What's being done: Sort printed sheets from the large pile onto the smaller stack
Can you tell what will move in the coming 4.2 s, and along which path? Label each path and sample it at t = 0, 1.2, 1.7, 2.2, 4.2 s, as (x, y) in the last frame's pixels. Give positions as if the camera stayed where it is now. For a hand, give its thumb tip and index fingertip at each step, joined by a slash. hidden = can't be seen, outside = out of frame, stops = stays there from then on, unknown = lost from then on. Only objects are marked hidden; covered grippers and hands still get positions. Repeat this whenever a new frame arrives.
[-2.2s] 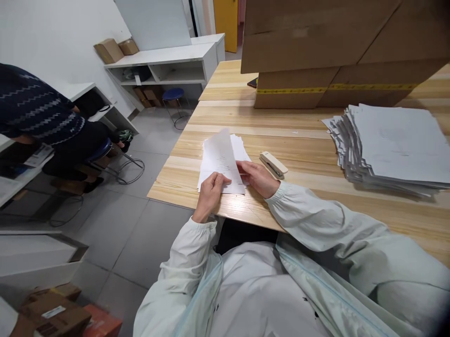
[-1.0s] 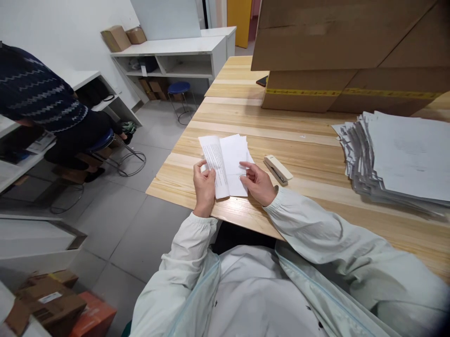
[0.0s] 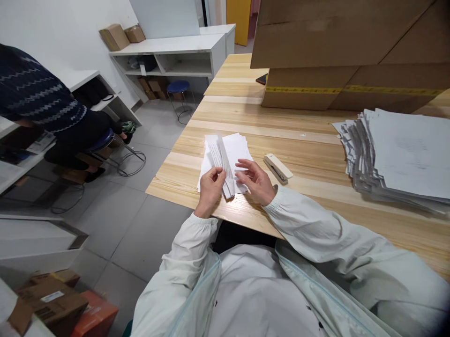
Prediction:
set of white printed sheets: (222, 165) (278, 192) (290, 219) (285, 209) (327, 214)
left hand: (227, 172)/(227, 173) (206, 181)/(222, 169) (261, 204)/(272, 202) (251, 195)/(264, 188) (307, 214)/(310, 200)
right hand: (237, 174)/(236, 162) (290, 202)/(284, 196) (306, 223)/(295, 223) unknown

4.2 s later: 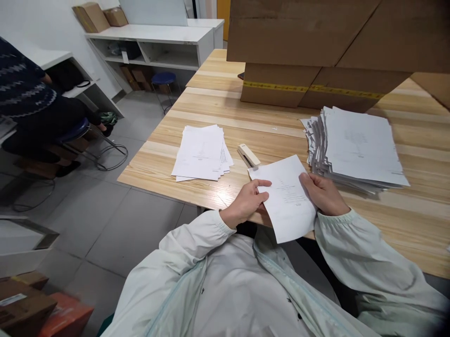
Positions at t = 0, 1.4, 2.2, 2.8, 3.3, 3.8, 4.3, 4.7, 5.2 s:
set of white printed sheets: (285, 197) (284, 205) (398, 108) (361, 145) stops
set of white printed sheets: (199, 153) (199, 153) (199, 153) (199, 153) (209, 152) (196, 152) (198, 151) (197, 153) (196, 156)
left hand: (269, 197)/(273, 185) (268, 193)/(269, 181) (246, 195)/(251, 173) (212, 180)/(212, 171) (200, 166)/(200, 175) (208, 159)/(203, 162) (205, 158)/(204, 162) (198, 161)/(192, 155) (188, 159)/(187, 154)
right hand: (299, 174)/(308, 190) (231, 141)/(228, 142) (393, 158)/(380, 172) (333, 164)/(332, 154) (222, 159)/(223, 161) (211, 159)/(206, 163) (209, 164)/(205, 162) (214, 162)/(216, 149) (222, 162)/(221, 146)

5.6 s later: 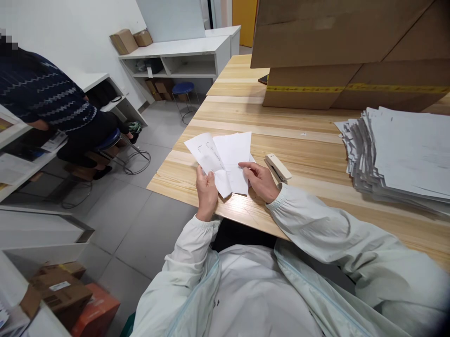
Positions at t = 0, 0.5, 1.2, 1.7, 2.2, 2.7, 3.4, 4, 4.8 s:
set of white printed sheets: (219, 165) (232, 152) (285, 217) (286, 209) (317, 202) (299, 223) (323, 190) (335, 189) (333, 228)
left hand: (213, 169)/(211, 162) (203, 171)/(205, 168) (252, 205)/(264, 192) (261, 210)/(271, 200) (307, 206)/(285, 191) (307, 185)/(281, 185) (303, 194)/(289, 186) (318, 192)/(303, 179) (306, 225)/(316, 216)
right hand: (244, 169)/(237, 166) (241, 172)/(240, 172) (299, 228)/(292, 220) (300, 225)/(300, 214) (309, 202)/(320, 186) (303, 208)/(304, 194) (322, 195)/(322, 187) (343, 190)/(340, 188) unknown

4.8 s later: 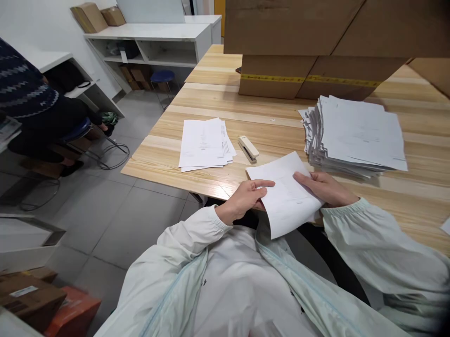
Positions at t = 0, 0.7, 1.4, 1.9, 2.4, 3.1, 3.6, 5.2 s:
set of white printed sheets: (287, 193) (289, 184) (282, 201) (318, 169) (359, 133) stops
left hand: (268, 193)/(276, 186) (263, 177)/(268, 171) (260, 183)/(267, 178) (240, 174)/(247, 158) (217, 169)/(217, 158) (218, 167)/(216, 158) (203, 151)/(205, 149) (203, 156)/(206, 160)

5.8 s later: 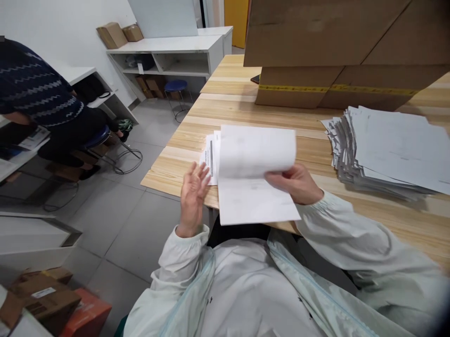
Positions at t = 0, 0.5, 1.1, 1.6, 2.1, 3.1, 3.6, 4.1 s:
set of printed sheets with a table page: (257, 174) (274, 185) (267, 193) (283, 169) (287, 174) (285, 172) (299, 171) (315, 218)
left hand: (197, 176)/(198, 162) (228, 180)/(237, 173) (229, 179)/(239, 174) (228, 172)/(241, 163) (251, 178)/(254, 183) (254, 180)/(254, 179) (270, 191)/(253, 163) (299, 215)/(305, 206)
right hand: (264, 177)/(262, 171) (306, 172)/(298, 196) (288, 178)/(298, 198) (311, 172)/(311, 193) (294, 178)/(290, 167) (287, 179)/(289, 172) (326, 174)/(315, 169) (332, 192)/(328, 181)

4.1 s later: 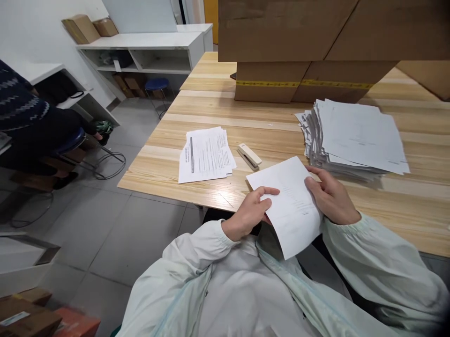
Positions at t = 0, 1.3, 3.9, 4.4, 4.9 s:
set of printed sheets with a table page: (290, 204) (291, 191) (355, 134) stops
left hand: (274, 202)/(280, 194) (266, 185)/(272, 176) (216, 178)/(215, 168) (205, 169)/(209, 169) (202, 172)/(213, 165)
right hand: (303, 179)/(300, 169) (296, 154)/(288, 149) unknown

